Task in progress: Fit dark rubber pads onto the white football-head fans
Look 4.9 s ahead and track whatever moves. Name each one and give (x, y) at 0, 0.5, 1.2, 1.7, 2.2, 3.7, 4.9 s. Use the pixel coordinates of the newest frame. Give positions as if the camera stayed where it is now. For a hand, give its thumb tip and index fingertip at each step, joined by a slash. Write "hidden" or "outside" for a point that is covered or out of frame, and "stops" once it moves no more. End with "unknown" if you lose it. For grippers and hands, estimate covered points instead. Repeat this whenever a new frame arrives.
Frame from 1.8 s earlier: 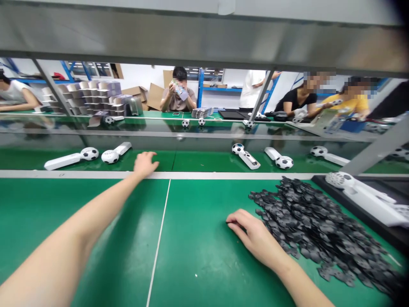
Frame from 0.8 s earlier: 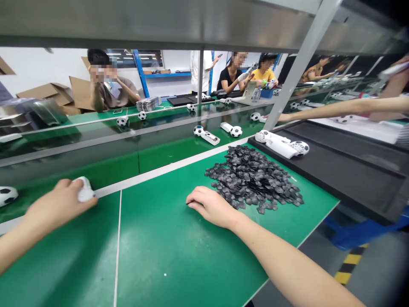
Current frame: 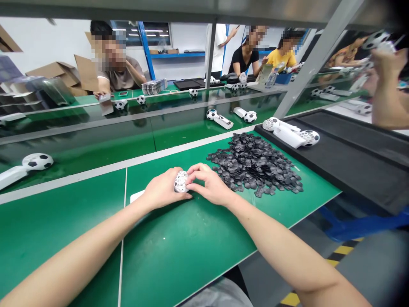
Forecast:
dark rubber pad: hidden hidden hidden (209, 169) (187, 180) (182, 186) hidden
left hand: (192, 196)/(185, 173) (190, 195)/(186, 171) (189, 195)/(183, 172) (181, 194)/(183, 171) (164, 186)/(181, 169) (188, 192)/(184, 176) (183, 199)/(190, 184)
right hand: (187, 187)/(187, 187) (181, 192)/(186, 180) (194, 174)/(193, 170) (209, 172)/(207, 170) (190, 181)/(187, 180) (181, 188)/(186, 181) (187, 191)/(185, 190)

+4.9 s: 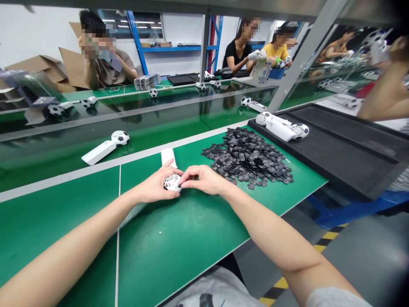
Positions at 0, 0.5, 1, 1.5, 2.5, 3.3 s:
dark rubber pad: hidden hidden hidden (208, 172) (175, 187) hidden
left hand: (178, 194)/(184, 179) (181, 190)/(185, 177) (179, 192)/(183, 177) (182, 189)/(177, 173) (177, 192)/(179, 178) (171, 197)/(177, 178)
right hand: (182, 186)/(180, 185) (177, 187)/(181, 183) (200, 161)/(203, 162) (207, 174)/(208, 172) (176, 189)/(176, 189) (176, 181)/(181, 178)

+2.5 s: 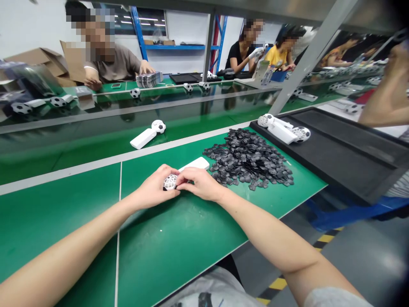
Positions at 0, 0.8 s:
right hand: (178, 187)/(178, 187) (178, 180)/(183, 177)

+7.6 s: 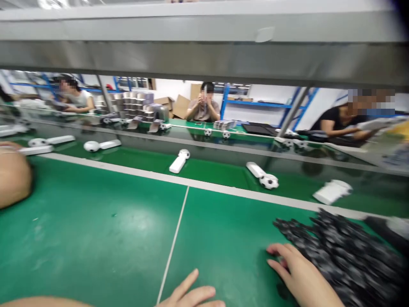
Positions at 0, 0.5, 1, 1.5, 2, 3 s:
dark rubber pad: hidden hidden hidden hidden (272, 234) (252, 253)
right hand: (273, 259)/(267, 257) (266, 252)/(264, 249) (290, 248)/(295, 243) (279, 243)/(272, 234) (277, 240)/(270, 233) (262, 260)/(252, 255)

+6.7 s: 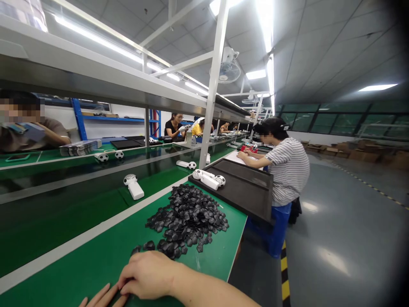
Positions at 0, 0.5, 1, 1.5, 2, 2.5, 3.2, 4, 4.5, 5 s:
dark rubber pad: hidden (120, 292) (124, 278) (122, 277) (126, 262) outside outside hidden hidden hidden
dark rubber pad: hidden hidden hidden hidden hidden hidden hidden (135, 253) (112, 281) outside
right hand: (118, 295)/(118, 290) (125, 284)/(123, 296) (129, 272)/(127, 280) (125, 276)/(122, 282) (129, 262)/(127, 264) outside outside/(97, 281) (135, 257)/(135, 255) (122, 273)/(109, 285) outside

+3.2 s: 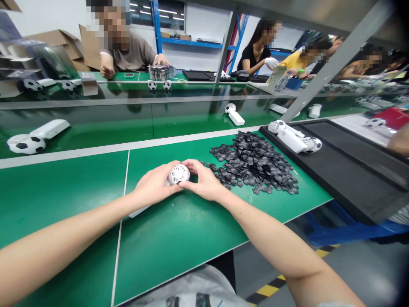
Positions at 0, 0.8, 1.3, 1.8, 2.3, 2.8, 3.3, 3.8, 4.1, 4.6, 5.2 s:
dark rubber pad: hidden (200, 164) (190, 170) (186, 184) (183, 185) hidden hidden hidden hidden hidden hidden
dark rubber pad: hidden hidden hidden hidden hidden (203, 163) (193, 169) (181, 181) (180, 185) (178, 186) hidden
left hand: (185, 185)/(181, 165) (167, 185)/(184, 168) (167, 189)/(183, 168) (186, 196)/(182, 168) (187, 191)/(183, 172) (184, 199)/(184, 176) (175, 197)/(180, 172) (169, 196)/(182, 174) (175, 196)/(183, 175) (180, 189)/(182, 178) (178, 194)/(182, 176)
right hand: (180, 187)/(181, 165) (200, 167)/(200, 165) (197, 169)/(188, 171) (189, 185)/(187, 186) (183, 189)/(180, 172) (202, 164)/(201, 162) (195, 169)/(191, 166) (186, 182)/(180, 184) (183, 185)/(181, 186) (178, 186)/(182, 185) (210, 166)/(212, 165)

